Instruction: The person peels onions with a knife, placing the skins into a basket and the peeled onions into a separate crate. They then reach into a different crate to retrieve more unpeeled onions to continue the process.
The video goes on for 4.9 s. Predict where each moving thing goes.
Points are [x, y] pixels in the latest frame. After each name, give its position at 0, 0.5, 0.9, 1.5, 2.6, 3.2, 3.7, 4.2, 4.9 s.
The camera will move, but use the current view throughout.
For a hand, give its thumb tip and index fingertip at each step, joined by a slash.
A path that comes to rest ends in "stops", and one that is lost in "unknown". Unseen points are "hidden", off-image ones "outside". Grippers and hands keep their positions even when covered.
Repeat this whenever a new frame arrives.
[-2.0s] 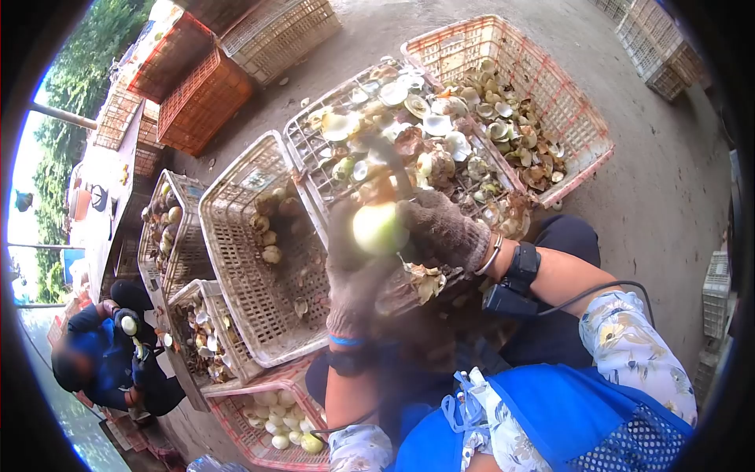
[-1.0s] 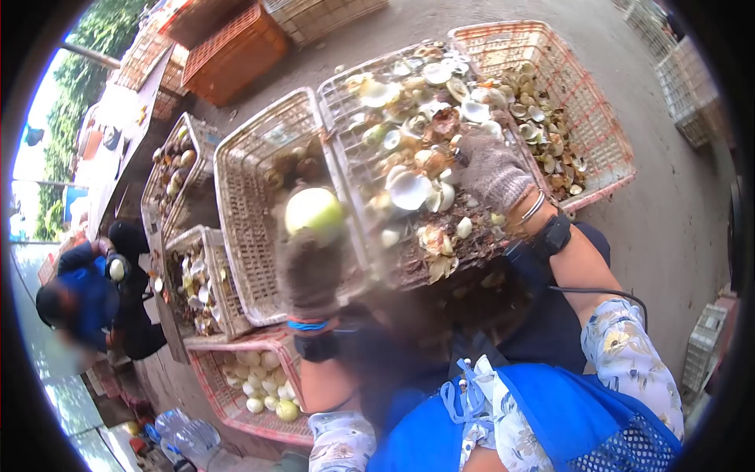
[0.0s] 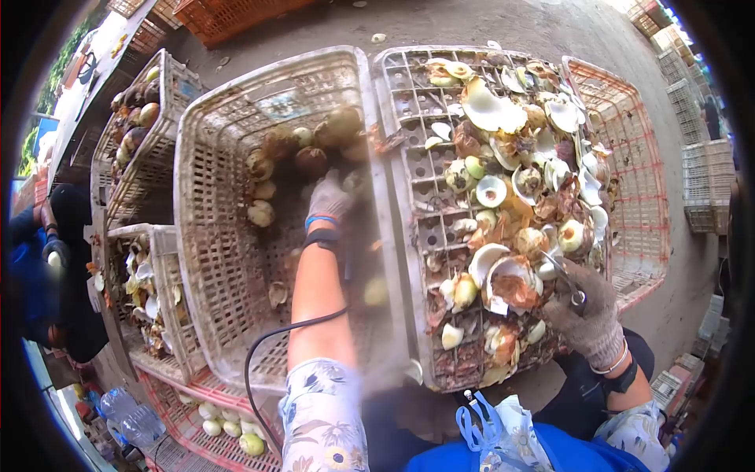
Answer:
curved knife: [571, 287] [570, 289] [588, 333] [619, 365] [569, 360] [610, 366] [649, 342] [632, 356] [602, 393]
large pale yellow onion: hidden [342, 213] [429, 358] [529, 349] [534, 385] [566, 400] [567, 402] [596, 412] [562, 398]
left hand: [355, 184]/[338, 169] [344, 224]/[339, 205] [446, 411]/[411, 291] [529, 358]/[569, 344] [539, 401]/[543, 373] [580, 418]/[578, 359] [581, 428]/[571, 352] [600, 449]/[614, 365] [566, 399]/[555, 346]
right hand: [554, 309]/[562, 267] [555, 327]/[561, 285] [562, 400]/[554, 346] [611, 385]/[613, 359] [588, 355]/[591, 336] [592, 405]/[595, 377] [620, 381]/[621, 371] [607, 415]/[588, 382] [582, 410]/[612, 373]

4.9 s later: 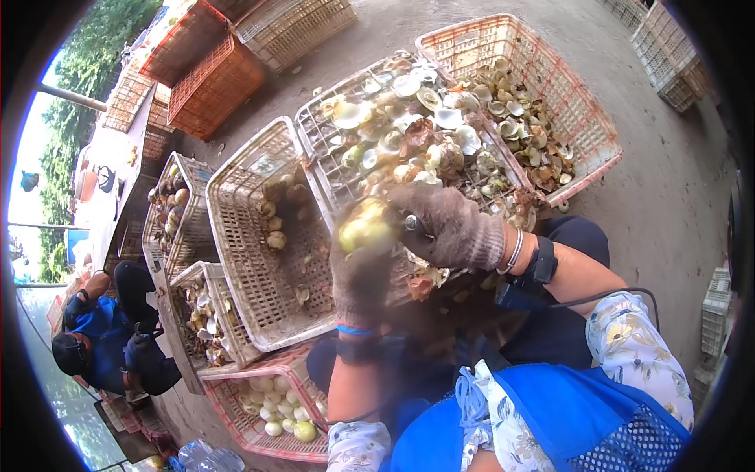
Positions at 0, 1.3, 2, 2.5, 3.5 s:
curved knife: [408, 221] [388, 236] hidden hidden [376, 241]
large pale yellow onion: [367, 228] [364, 222] [364, 231] [375, 234] [334, 223]
left hand: [390, 236]/[360, 205] [400, 233]/[342, 204] [392, 245]/[361, 210] [404, 246]/[363, 201] [338, 226]/[333, 208]
right hand: [401, 239]/[386, 198] [415, 223]/[403, 206] [444, 173]/[443, 162] [436, 187]/[444, 175] [406, 250]/[390, 208]

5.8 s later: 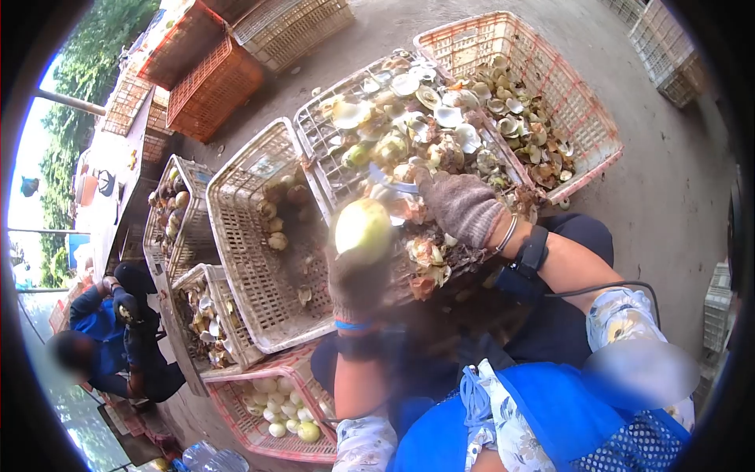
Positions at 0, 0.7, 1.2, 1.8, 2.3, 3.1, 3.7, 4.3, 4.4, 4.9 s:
curved knife: [403, 186] [406, 182] [405, 210] [400, 180] [408, 209] [401, 214] [403, 218] [410, 170] [402, 179] [408, 206]
large pale yellow onion: [363, 229] [385, 219] [361, 218] [359, 226] [345, 232] [374, 237] [369, 235] [368, 230] [377, 217] [359, 232]
left hand: [388, 239]/[356, 206] [418, 246]/[364, 185] [372, 237]/[359, 202] [374, 220]/[356, 198] [380, 247]/[321, 208] [409, 256]/[366, 211] [411, 258]/[359, 204] [398, 251]/[360, 200] [395, 244]/[354, 197] [377, 244]/[359, 213]
right hand: [432, 197]/[422, 168] [406, 203]/[402, 217] [394, 232]/[382, 207] [417, 201]/[428, 181] [407, 227]/[405, 204] [415, 221]/[397, 201] [416, 225]/[401, 204] [403, 205]/[411, 207] [396, 211]/[391, 214] [400, 206]/[405, 193]

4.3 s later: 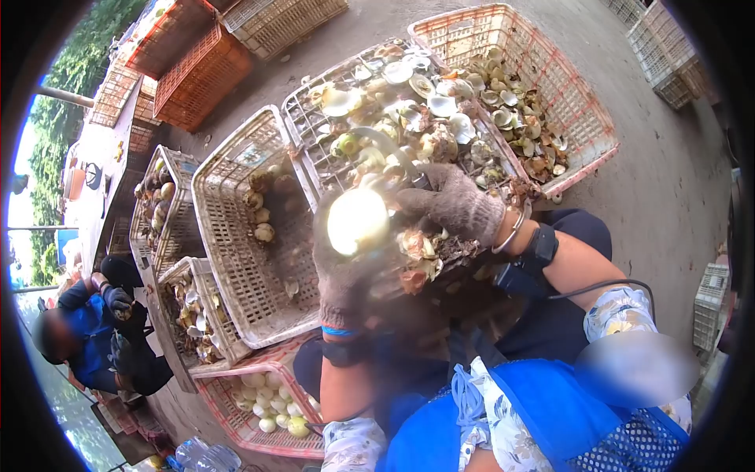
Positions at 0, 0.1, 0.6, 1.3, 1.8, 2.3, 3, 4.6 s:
curved knife: [403, 159] [395, 168] [401, 197] [397, 201] [389, 201] [399, 139] [389, 144] [383, 191]
large pale yellow onion: [359, 222] [368, 208] [349, 224] [345, 228] [349, 214] [364, 218] [364, 229] [381, 228]
left hand: [391, 245]/[350, 190] [387, 237]/[343, 187] [368, 237]/[349, 204] [364, 239]/[339, 207] [359, 229]/[348, 206] [397, 228]/[338, 198] [386, 237]/[330, 199] [403, 236]/[382, 199]
right hand: [396, 196]/[403, 198] [388, 202]/[383, 205] [392, 197]/[398, 183] [405, 202]/[404, 181] [365, 219]/[375, 190] [386, 192]/[385, 175] [390, 222]/[369, 195] [413, 199]/[415, 187]

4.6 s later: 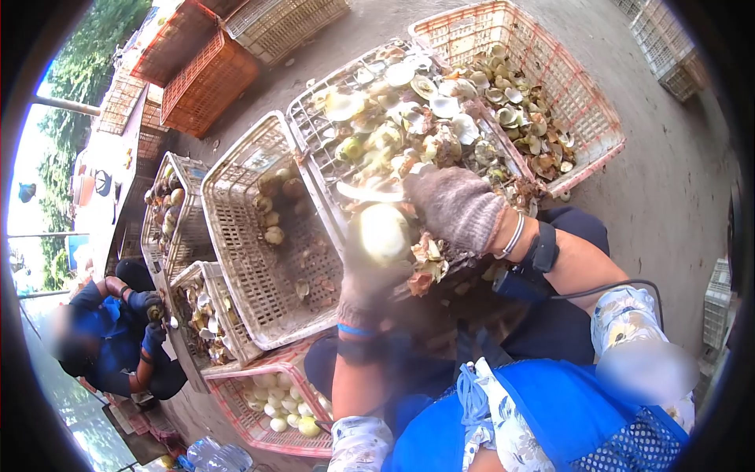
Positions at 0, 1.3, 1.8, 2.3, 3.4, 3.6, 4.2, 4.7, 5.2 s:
curved knife: [385, 196] [411, 200] [398, 218] hidden [396, 184] [417, 176] [428, 173] [395, 258] [512, 411]
large pale yellow onion: [383, 232] [315, 238] [264, 416] [276, 444] hidden hidden hidden hidden hidden
golden-skinned onion: hidden hidden [365, 259] [365, 259] [365, 259] [365, 259] [293, 232] [380, 325] [438, 459]
left hand: [406, 241]/[384, 204] [304, 246]/[313, 218] [262, 434]/[258, 406] [272, 441]/[267, 437] [289, 291]/[287, 280] [342, 251]/[341, 250] [277, 240]/[292, 221] [408, 372]/[348, 295] [478, 471]/[412, 424]
right hand: [415, 203]/[416, 191] [403, 208]/[410, 198] [403, 235]/[403, 226] [421, 252]/[420, 242] [399, 211]/[401, 200] [418, 201]/[414, 190] [427, 212]/[426, 197] [393, 290]/[379, 286] [480, 452]/[455, 422]

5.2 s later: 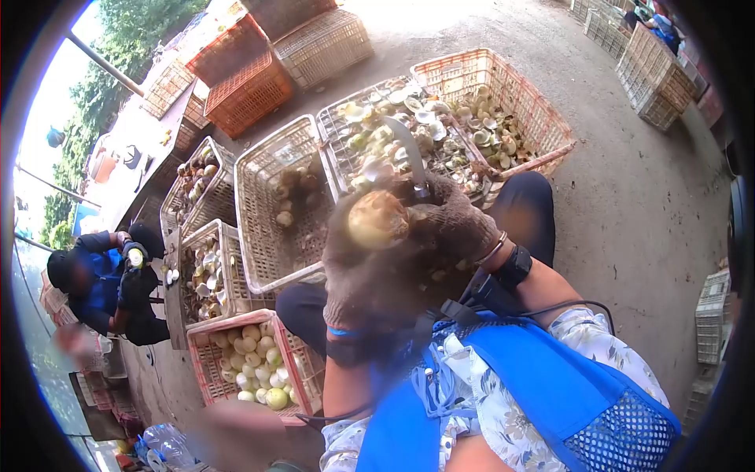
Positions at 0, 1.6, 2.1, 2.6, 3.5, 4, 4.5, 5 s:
curved knife: [414, 159] [377, 150] [392, 111] [389, 125] [388, 169] [393, 155] [395, 130] [376, 134]
golden-skinned onion: [377, 221] [365, 135] [368, 135] [373, 144] [362, 150] [370, 152] [367, 144] [370, 137]
left hand: [410, 250]/[364, 192] [377, 148]/[377, 142] [378, 144]/[366, 124] [390, 164]/[384, 151] [380, 156]/[362, 142] [381, 162]/[366, 140] [371, 144]/[371, 143] [377, 137]/[368, 131]
right hand: [406, 213]/[388, 189] [392, 152]/[393, 143] [384, 131]/[385, 121] [381, 139]/[379, 131] [390, 174]/[384, 165] [395, 161]/[400, 159] [378, 139]/[379, 143] [385, 137]/[387, 129]

